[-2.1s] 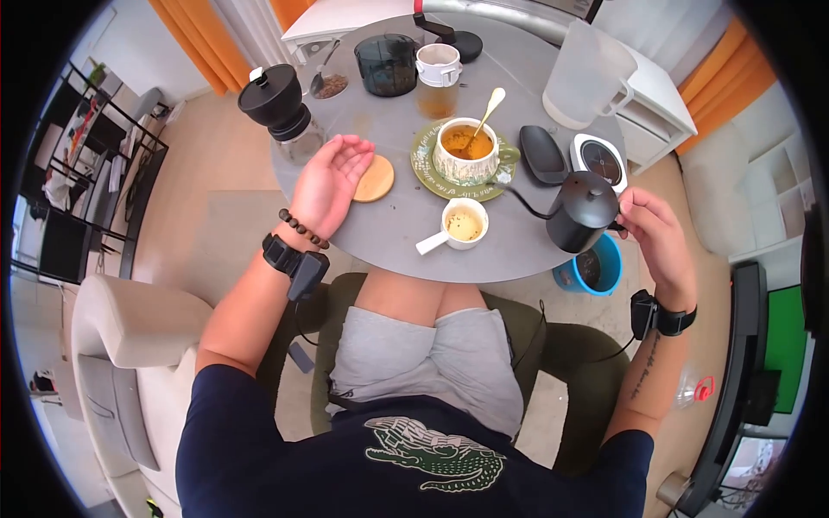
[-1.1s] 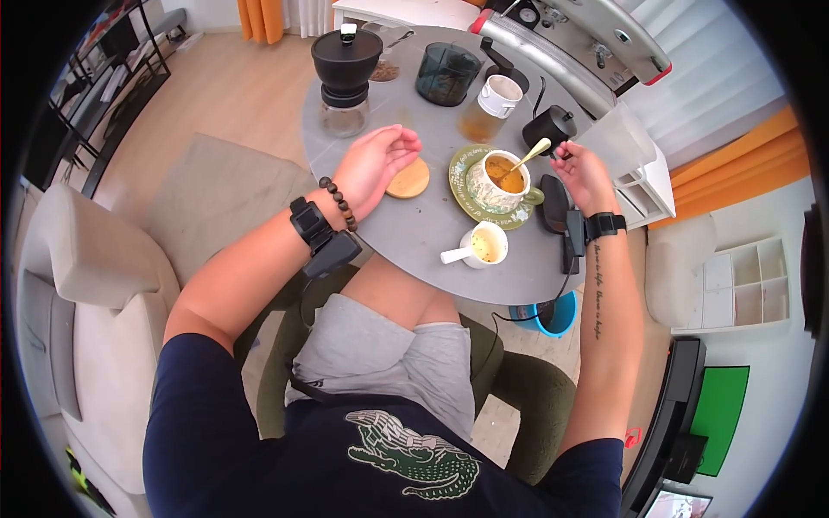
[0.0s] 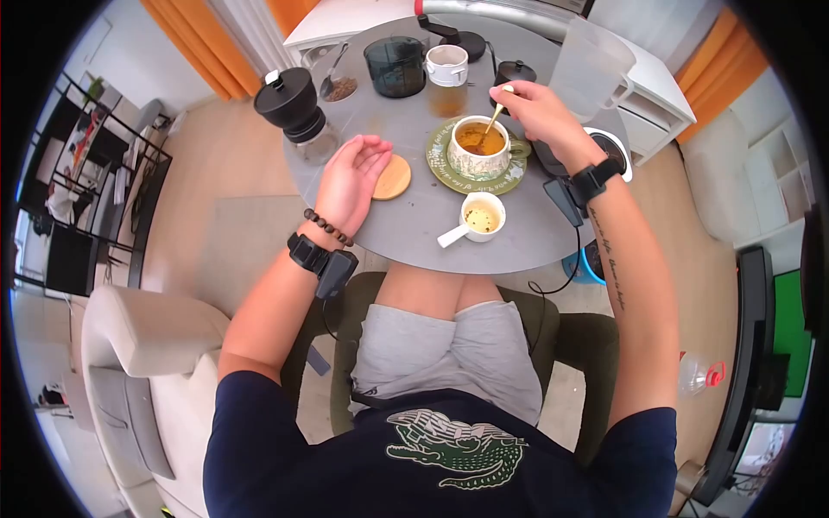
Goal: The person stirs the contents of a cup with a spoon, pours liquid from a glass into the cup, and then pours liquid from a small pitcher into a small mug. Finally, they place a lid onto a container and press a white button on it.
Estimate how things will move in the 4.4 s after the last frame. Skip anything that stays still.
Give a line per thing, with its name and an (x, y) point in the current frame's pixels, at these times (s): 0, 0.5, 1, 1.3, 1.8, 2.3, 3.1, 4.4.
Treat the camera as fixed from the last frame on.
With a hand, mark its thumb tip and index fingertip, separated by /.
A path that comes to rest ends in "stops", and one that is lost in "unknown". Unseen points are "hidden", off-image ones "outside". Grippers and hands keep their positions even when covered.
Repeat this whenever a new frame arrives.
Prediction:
gold spoon: (492, 120) (521, 114) (548, 133) (546, 137) (547, 131) (522, 197) (505, 209) (510, 214)
left hand: (359, 137)/(374, 142) (359, 138)/(375, 143) (362, 137)/(376, 142) (381, 142)/(399, 146) (444, 224)/(439, 225) (460, 246)/(435, 251) stops
right hand: (494, 92)/(495, 103) (544, 108)/(538, 100) (582, 147)/(577, 133) (573, 145)/(571, 132) (592, 137)/(584, 123) (544, 189)/(542, 182) (526, 204)/(523, 196) (524, 202)/(524, 187)

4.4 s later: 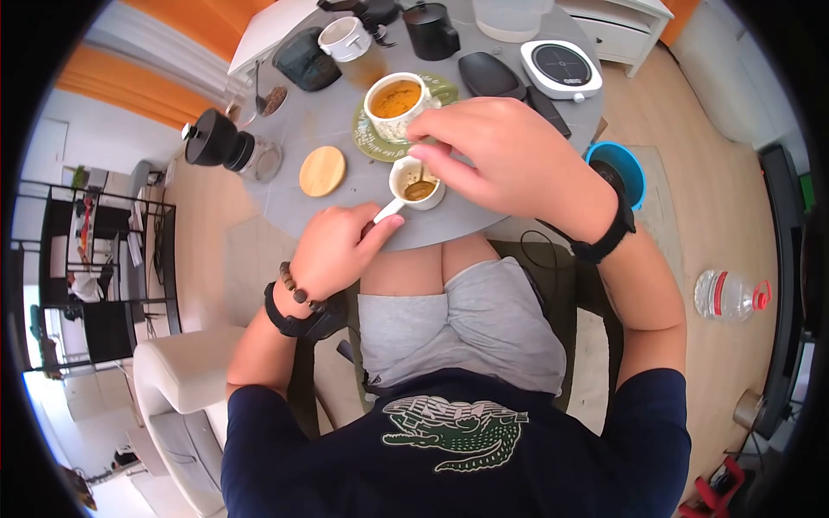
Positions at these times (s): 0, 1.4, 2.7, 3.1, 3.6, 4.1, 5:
gold spoon: (422, 174) (537, 116) (543, 90) stops
small white cup with straight handle: (417, 183) (504, 141) (515, 122) stops
black manual coffee grinder with white knob: (229, 145) (229, 145) (229, 145) (225, 147) (225, 147) (211, 153) (344, 169)
left hand: (400, 225)/(374, 237) (490, 176)/(461, 198) (266, 172)/(226, 167) (266, 155)/(237, 149) (261, 146)/(240, 148) (256, 157)/(237, 153) (395, 222)/(367, 167)
right hand: (421, 157)/(419, 138) (592, 40)/(600, 49) (587, 33)/(594, 38) (581, 32)/(589, 39) (576, 37)/(583, 42) (570, 42)/(577, 45) (324, 173)/(290, 104)

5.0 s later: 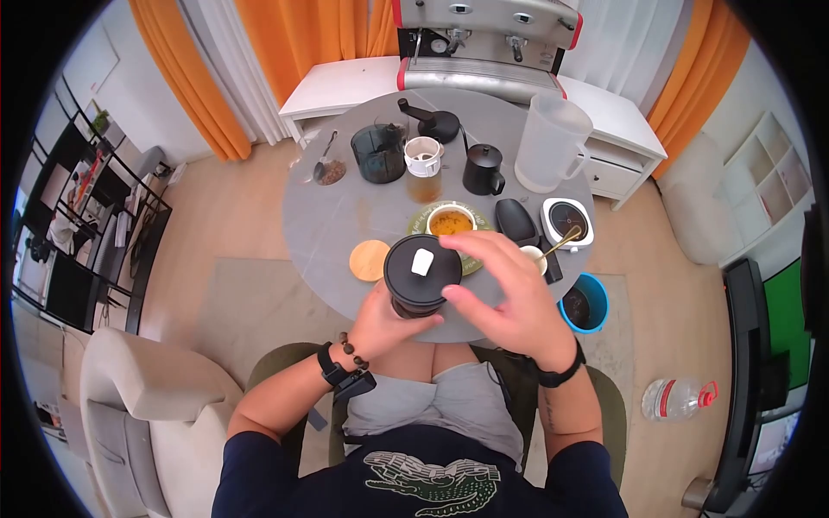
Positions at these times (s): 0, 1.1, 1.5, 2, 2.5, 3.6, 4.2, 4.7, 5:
black manual coffee grinder with white knob: (420, 276) (401, 294) (397, 297) (391, 295) (385, 294) (403, 284) (393, 278) (383, 279) (385, 278)
left hand: (439, 321)/(424, 274) (434, 313)/(408, 232) (432, 314)/(410, 238) (431, 312)/(401, 230) (427, 311)/(399, 229) (424, 314)/(418, 222) (426, 308)/(412, 223) stops
right hand: (451, 292)/(448, 243) (388, 265)/(409, 255) (387, 256)/(402, 246) (389, 258)/(410, 253) (383, 262)/(421, 261) (386, 257)/(386, 251) (386, 248)/(387, 242) (383, 262)/(387, 244) (398, 274)/(392, 266)

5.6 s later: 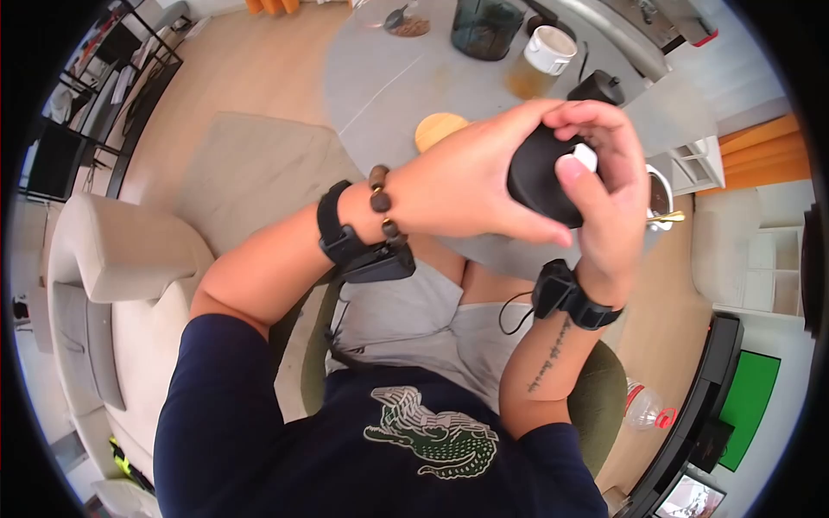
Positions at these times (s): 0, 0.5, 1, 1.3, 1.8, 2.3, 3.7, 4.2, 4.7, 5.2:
left hand: (558, 246)/(576, 117) (564, 267)/(614, 126) (551, 242)/(569, 117) (549, 253)/(566, 123) (554, 244)/(569, 109) (550, 227)/(573, 106) (555, 232)/(564, 97) (558, 234)/(575, 114) (557, 239)/(573, 112) (545, 236)/(563, 116)
right hand: (555, 161)/(565, 110) (620, 154)/(579, 122) (609, 138)/(574, 123) (597, 136)/(568, 137) (556, 146)/(585, 131) (554, 154)/(555, 138) (594, 138)/(594, 131) (576, 166)/(599, 147) (555, 172)/(552, 145) (540, 167)/(564, 133)

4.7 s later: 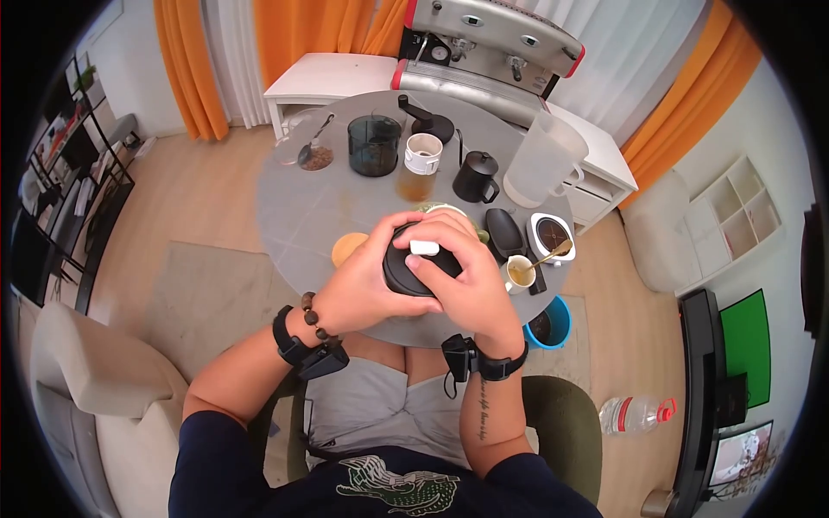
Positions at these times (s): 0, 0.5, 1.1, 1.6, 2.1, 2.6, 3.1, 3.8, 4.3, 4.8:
right hand: (414, 263)/(404, 246) (399, 264)/(413, 234) (437, 246)/(419, 228) (437, 239)/(443, 239) (423, 256)/(442, 237) (418, 262)/(411, 241) (408, 261)/(415, 221) (439, 245)/(434, 210) (434, 249)/(444, 229) (412, 256)/(439, 229)

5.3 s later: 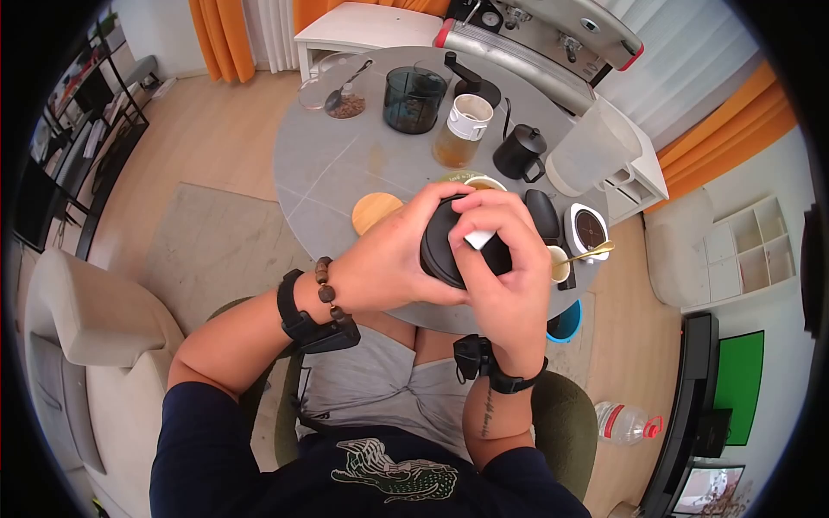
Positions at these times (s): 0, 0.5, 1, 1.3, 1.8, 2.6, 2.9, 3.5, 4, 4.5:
right hand: (457, 244)/(461, 222) (456, 244)/(470, 204) (492, 242)/(496, 200) (502, 240)/(498, 200) (500, 228)/(512, 215) (469, 240)/(464, 217) (460, 256)/(457, 235) (487, 241)/(498, 220) (499, 232)/(507, 210) (498, 234)/(507, 213)

